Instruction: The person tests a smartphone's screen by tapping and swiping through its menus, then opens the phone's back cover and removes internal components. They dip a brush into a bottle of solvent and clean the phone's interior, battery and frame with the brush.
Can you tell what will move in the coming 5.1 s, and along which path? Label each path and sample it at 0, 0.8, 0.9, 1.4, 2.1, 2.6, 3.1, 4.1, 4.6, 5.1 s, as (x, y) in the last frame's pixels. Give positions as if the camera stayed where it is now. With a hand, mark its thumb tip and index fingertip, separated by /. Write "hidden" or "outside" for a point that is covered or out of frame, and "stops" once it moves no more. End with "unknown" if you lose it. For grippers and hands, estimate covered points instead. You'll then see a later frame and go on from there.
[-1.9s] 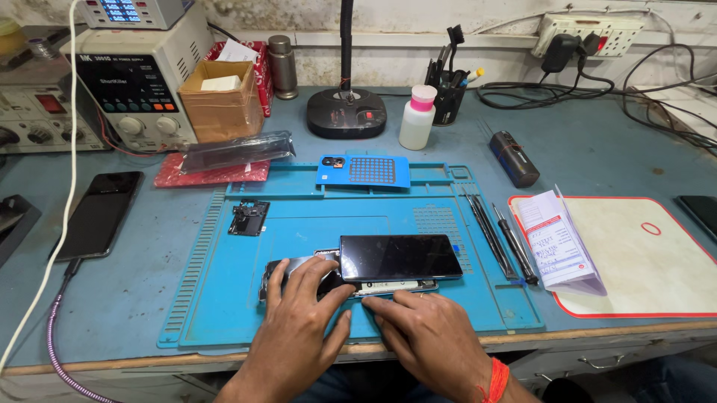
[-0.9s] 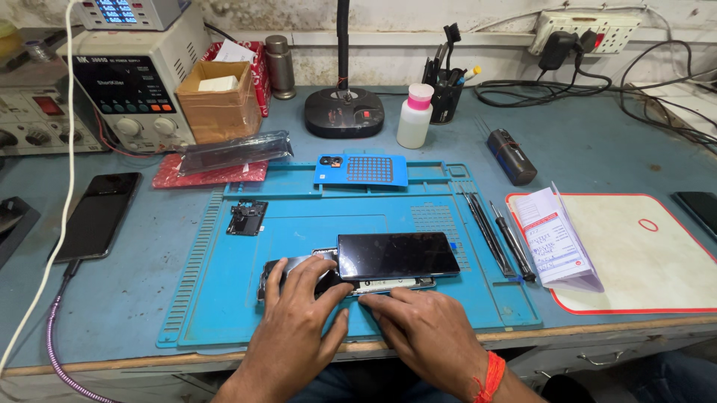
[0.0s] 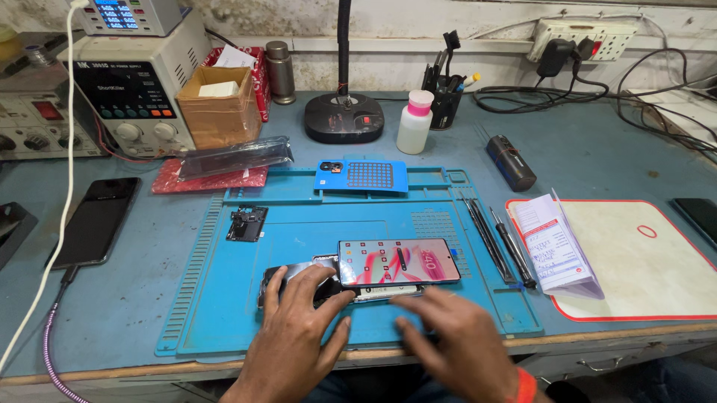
smartphone display panel: (398, 262) (329, 275) (320, 277) (280, 288) (254, 302) (271, 286) (250, 277) (251, 271) (267, 278) (272, 280)
left hand: (347, 320)/(347, 293) (299, 310)/(297, 234) (292, 312)/(291, 239) (255, 322)/(252, 257) (231, 334)/(229, 274) (239, 320)/(236, 261) (220, 315)/(218, 250) (221, 310)/(218, 246) (237, 313)/(232, 256) (244, 313)/(238, 256)
right hand: (401, 327)/(394, 299) (367, 319)/(363, 290) (368, 314)/(363, 295) (336, 311)/(343, 285) (291, 330)/(290, 305) (305, 305)/(317, 270) (301, 308)/(305, 297) (279, 303)/(317, 249) (290, 313)/(323, 257) (281, 319)/(309, 265)

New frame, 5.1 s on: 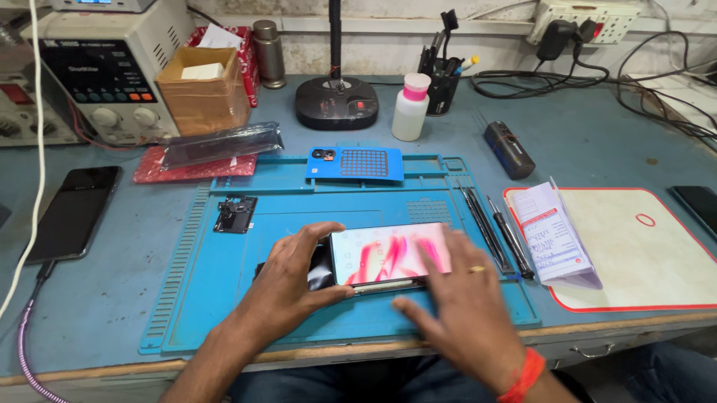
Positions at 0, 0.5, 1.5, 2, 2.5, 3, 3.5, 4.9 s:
right hand: (396, 301)/(420, 238) (400, 297)/(425, 238) (401, 300)/(430, 236) (371, 344)/(378, 265) (391, 309)/(433, 240) (394, 307)/(428, 236) (367, 354)/(372, 273) (382, 342)/(383, 270)

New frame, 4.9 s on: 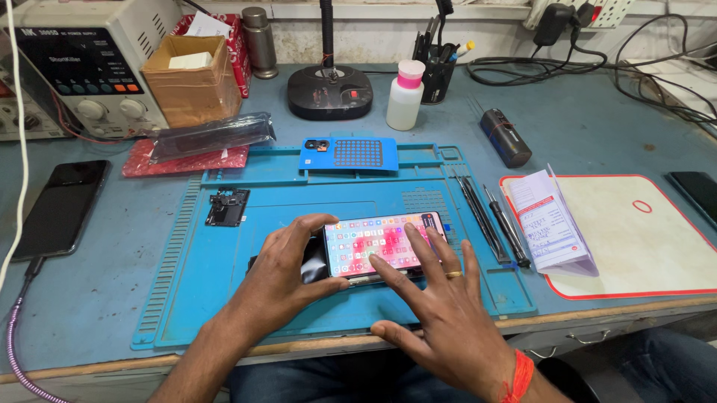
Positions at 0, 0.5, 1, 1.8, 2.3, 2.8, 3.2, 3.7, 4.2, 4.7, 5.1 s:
left hand: (346, 287)/(332, 222) (344, 288)/(331, 220) (343, 287)/(332, 221) (345, 288)/(333, 221) (345, 287)/(333, 223) (344, 289)/(336, 224) (345, 288)/(333, 218) (344, 291)/(337, 218) (346, 294)/(341, 227) (346, 292)/(337, 239) (346, 293)/(334, 262)
right hand: (377, 330)/(377, 260) (389, 305)/(419, 232) (392, 300)/(421, 229) (377, 330)/(380, 259) (377, 329)/(376, 260) (386, 309)/(395, 241) (405, 288)/(423, 222) (417, 277)/(441, 210) stops

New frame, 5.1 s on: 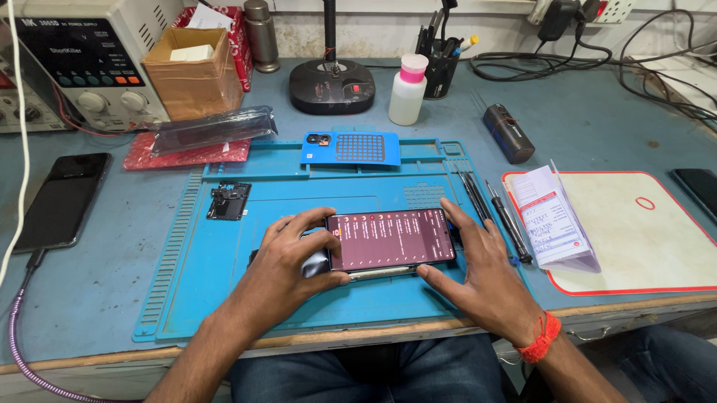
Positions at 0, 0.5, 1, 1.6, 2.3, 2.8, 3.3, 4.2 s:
left hand: (346, 285)/(335, 253) (347, 284)/(341, 243) (345, 284)/(341, 233) (378, 299)/(371, 231) (371, 313)/(373, 254) (371, 301)/(370, 239) stops
right hand: (421, 274)/(446, 202) (424, 276)/(449, 201) (433, 275)/(433, 187) stops

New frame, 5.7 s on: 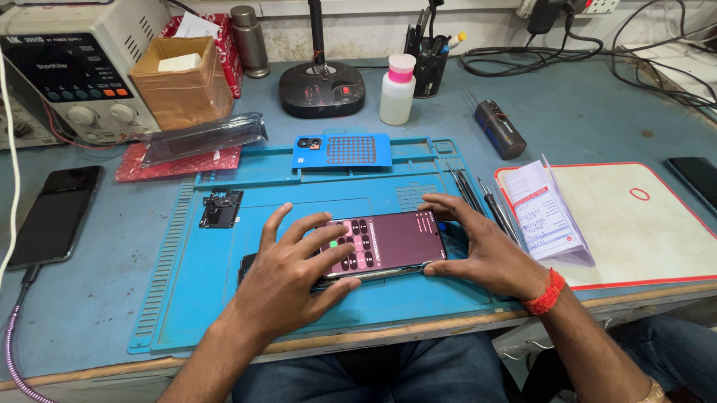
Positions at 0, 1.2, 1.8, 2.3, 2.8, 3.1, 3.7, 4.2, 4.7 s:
left hand: (356, 286)/(352, 251) (356, 291)/(350, 256) (358, 295)/(355, 257) (357, 294)/(354, 261) (361, 292)/(357, 247) (361, 301)/(361, 256) (367, 296)/(370, 242) (367, 303)/(368, 252) (365, 301)/(368, 251)

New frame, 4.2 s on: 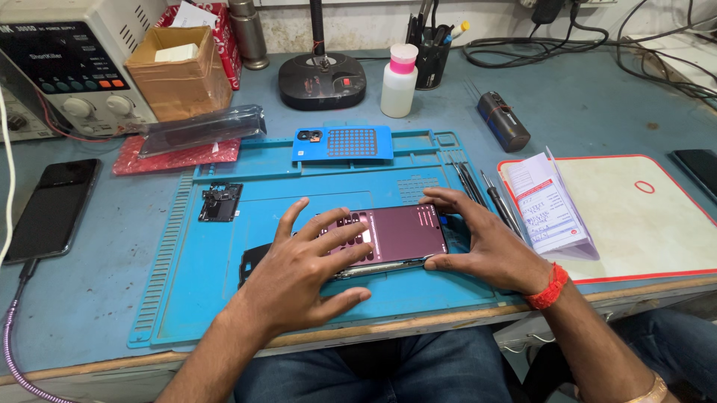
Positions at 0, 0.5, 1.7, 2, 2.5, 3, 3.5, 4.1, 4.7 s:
left hand: (369, 297)/(370, 246) (368, 295)/(370, 245) (356, 290)/(354, 249) (353, 283)/(351, 237) (330, 292)/(322, 202) (329, 291)/(320, 203) (320, 284)/(306, 218) (330, 283)/(323, 204) (329, 272)/(329, 195)
right hand: (428, 270)/(425, 189) (429, 269)/(426, 188) (428, 270)/(425, 189) (426, 270)/(425, 188) (434, 267)/(430, 186) (434, 268)/(428, 186) (444, 267)/(431, 184) (442, 266)/(430, 186) (447, 269)/(422, 192)

